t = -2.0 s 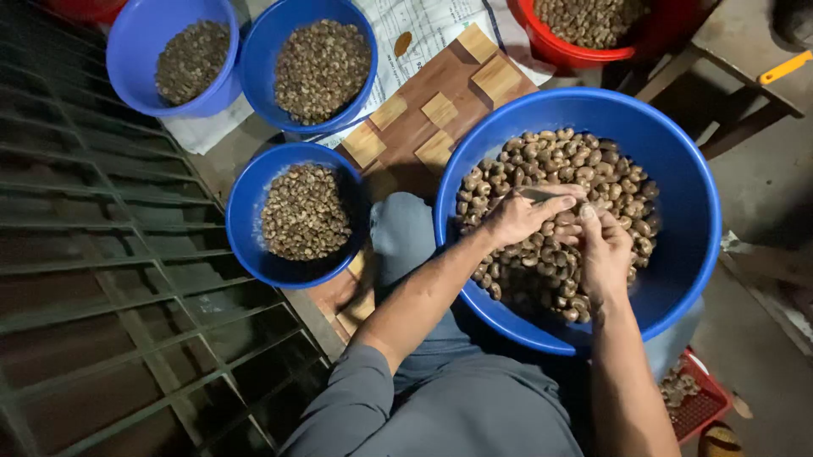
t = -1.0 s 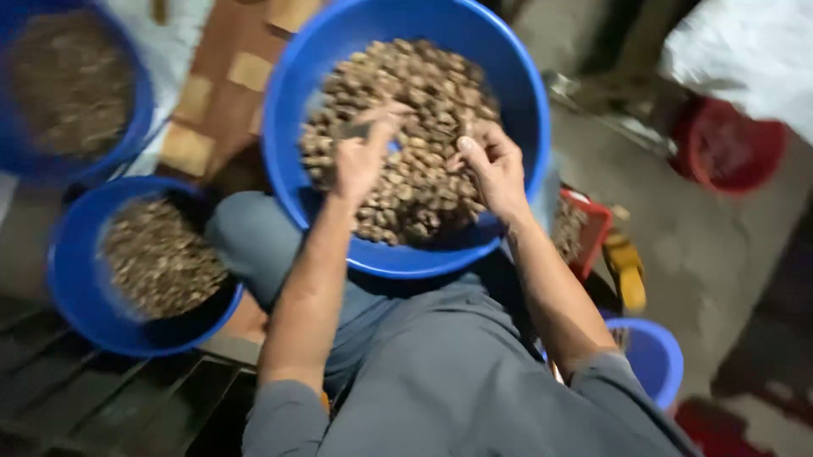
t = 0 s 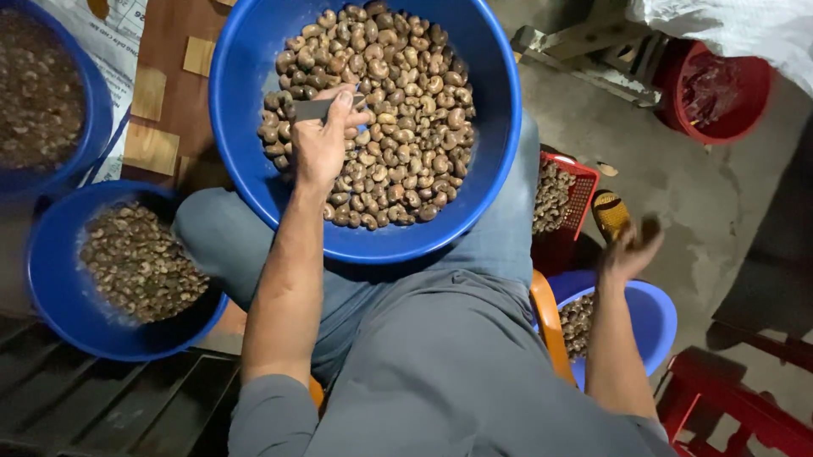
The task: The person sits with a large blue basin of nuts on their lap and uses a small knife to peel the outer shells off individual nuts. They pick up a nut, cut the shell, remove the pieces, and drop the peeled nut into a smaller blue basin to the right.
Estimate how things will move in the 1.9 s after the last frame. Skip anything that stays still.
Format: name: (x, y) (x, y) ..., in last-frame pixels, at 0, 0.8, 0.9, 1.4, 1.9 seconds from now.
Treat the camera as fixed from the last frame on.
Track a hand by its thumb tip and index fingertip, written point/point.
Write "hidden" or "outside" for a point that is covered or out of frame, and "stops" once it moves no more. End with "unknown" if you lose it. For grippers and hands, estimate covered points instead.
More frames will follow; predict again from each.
small dark knife: (315, 109) (315, 111) (318, 113) (332, 117) (329, 116)
left hand: (343, 95)/(350, 87) (344, 99)/(349, 91) (345, 99)/(353, 91) (365, 104)/(372, 98) (361, 103)/(368, 95)
right hand: (626, 221)/(651, 221) (391, 127)/(389, 119) (385, 108)/(382, 97) (376, 113)/(377, 89) (375, 111)/(374, 88)

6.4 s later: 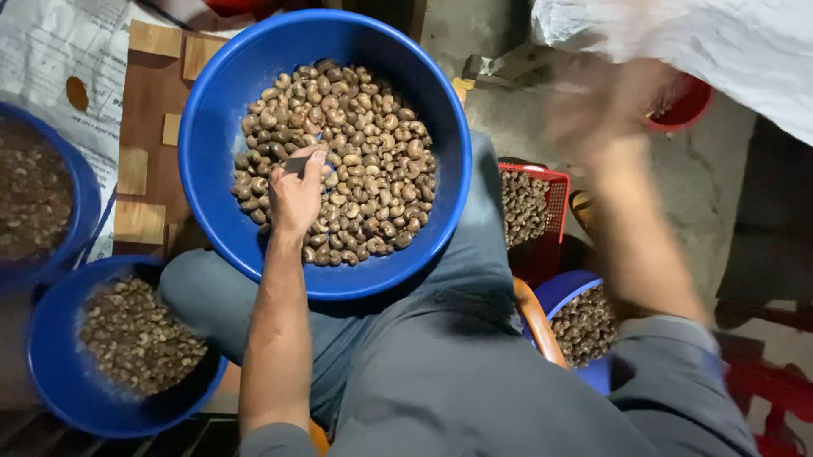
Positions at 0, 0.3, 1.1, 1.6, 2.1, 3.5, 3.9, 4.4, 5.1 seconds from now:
brown cashew nut: hidden hidden hidden (354, 164) (337, 167) (343, 161) (347, 162) (350, 161) (338, 162)
left hand: (317, 156)/(324, 149) (310, 157)/(313, 150) (315, 161)/(317, 154) (321, 153)/(328, 148) (328, 159)/(333, 151) (328, 161)/(333, 155) (334, 164)/(339, 160) (336, 162)/(340, 157) (329, 159)/(333, 154)
right hand: (474, 88)/(466, 54) (348, 183)/(333, 166) (369, 176)/(365, 171) (350, 176)/(346, 157) (333, 175)/(331, 149) (338, 172)/(347, 152) (344, 175)/(345, 149) (345, 174)/(348, 150) (338, 173)/(337, 148)

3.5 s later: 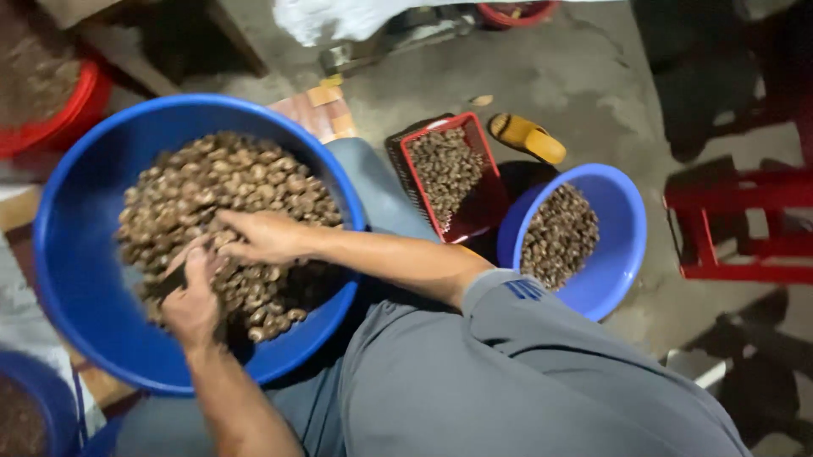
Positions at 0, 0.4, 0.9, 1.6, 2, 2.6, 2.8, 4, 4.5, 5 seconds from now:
small dark knife: (175, 278) (182, 280) (184, 275) (173, 279) (159, 287) (156, 290) (148, 288) (168, 274) (167, 274) (152, 285)
brown cashew nut: (218, 241) (223, 240) (226, 237) (214, 245) (199, 256) (195, 257) (185, 252) hidden hidden hidden
left hand: (200, 251)/(204, 241) (205, 253)/(212, 243) (207, 249)/(212, 240) (197, 251)/(202, 242) (183, 260)/(189, 251) (173, 258)/(174, 246) (168, 261)/(173, 243) (181, 250)/(187, 239) (182, 247)/(185, 242) (160, 254)/(164, 243)
right hand: (218, 255)/(220, 229) (229, 253)/(217, 227) (230, 250)/(221, 226) (223, 252)/(208, 230) (211, 264)/(204, 244) (194, 260)/(188, 238) (190, 254)/(183, 236) (440, 128)/(458, 107) (209, 210)/(192, 204) (186, 238)/(177, 230)

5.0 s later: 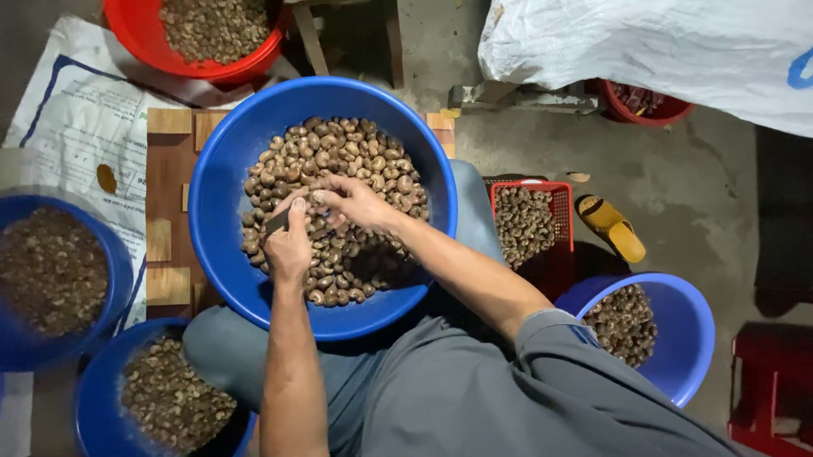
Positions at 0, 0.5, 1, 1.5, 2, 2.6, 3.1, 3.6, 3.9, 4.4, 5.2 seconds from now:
right hand: (319, 195)/(312, 186) (316, 198)/(308, 184) (314, 206)/(308, 183) (311, 208)/(311, 189) (314, 215)/(314, 189) (315, 214)/(320, 197) (311, 211)/(315, 197) (317, 200)/(307, 193) (317, 199)/(306, 196) (480, 179)/(487, 164) (612, 234)/(634, 221)

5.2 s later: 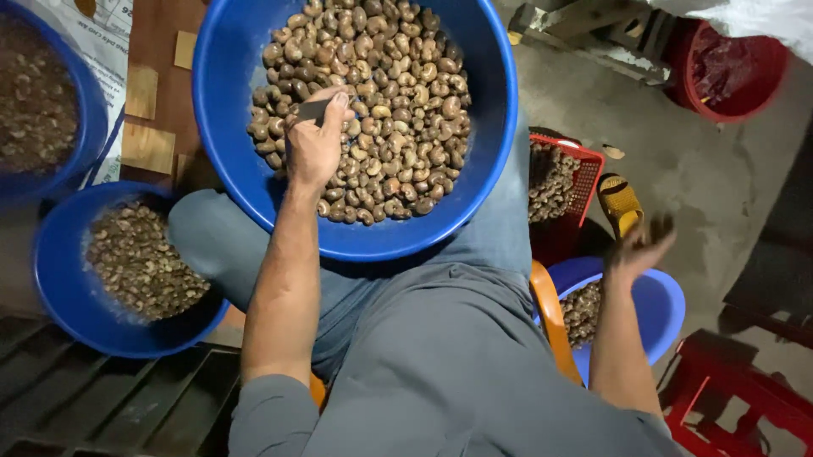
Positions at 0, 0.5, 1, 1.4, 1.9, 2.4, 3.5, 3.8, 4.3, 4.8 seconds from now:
small dark knife: (315, 110) (315, 111) (305, 112) (304, 108) (296, 110) (296, 109) (296, 112) (297, 110) (299, 113) (286, 107)
brown cashew nut: hidden hidden (378, 93) (351, 97) (348, 96) (347, 93) (347, 94) (346, 95) (350, 92) hidden
left hand: (339, 99)/(345, 90) (338, 103)/(342, 96) (338, 95)/(347, 86) (336, 92)/(342, 85) (330, 92)/(336, 80) (332, 92)/(339, 79) (330, 95)/(337, 80) (332, 93)/(339, 82) (332, 94)/(339, 79) (318, 86)/(325, 76)
right hand: (640, 226)/(669, 219) (455, 93)/(455, 80) (382, 92)/(380, 86) (352, 95)/(345, 69) (353, 98)/(343, 76) (352, 100)/(342, 68) (350, 97)/(335, 71) (350, 94)/(341, 78) (358, 95)/(343, 85) (387, 88)/(386, 71)

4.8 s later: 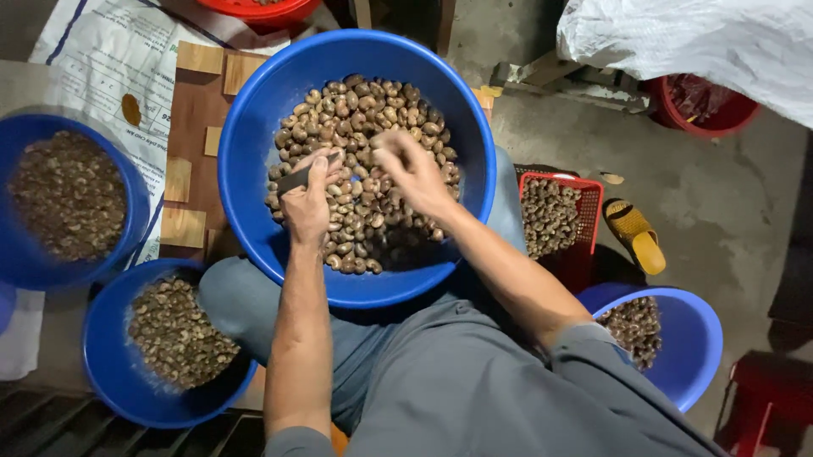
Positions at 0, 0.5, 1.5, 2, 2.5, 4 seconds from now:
brown cashew nut: hidden hidden hidden (370, 156) (345, 164) (349, 165)
left hand: (322, 158)/(327, 149) (325, 162)/(331, 154) (327, 165)/(334, 156) (334, 163)/(339, 153) stops
right hand: (379, 153)/(377, 140) (668, 265)/(666, 268) (420, 174)/(415, 158) (372, 159)/(370, 153) (348, 163)/(339, 147) (345, 178)/(347, 149)

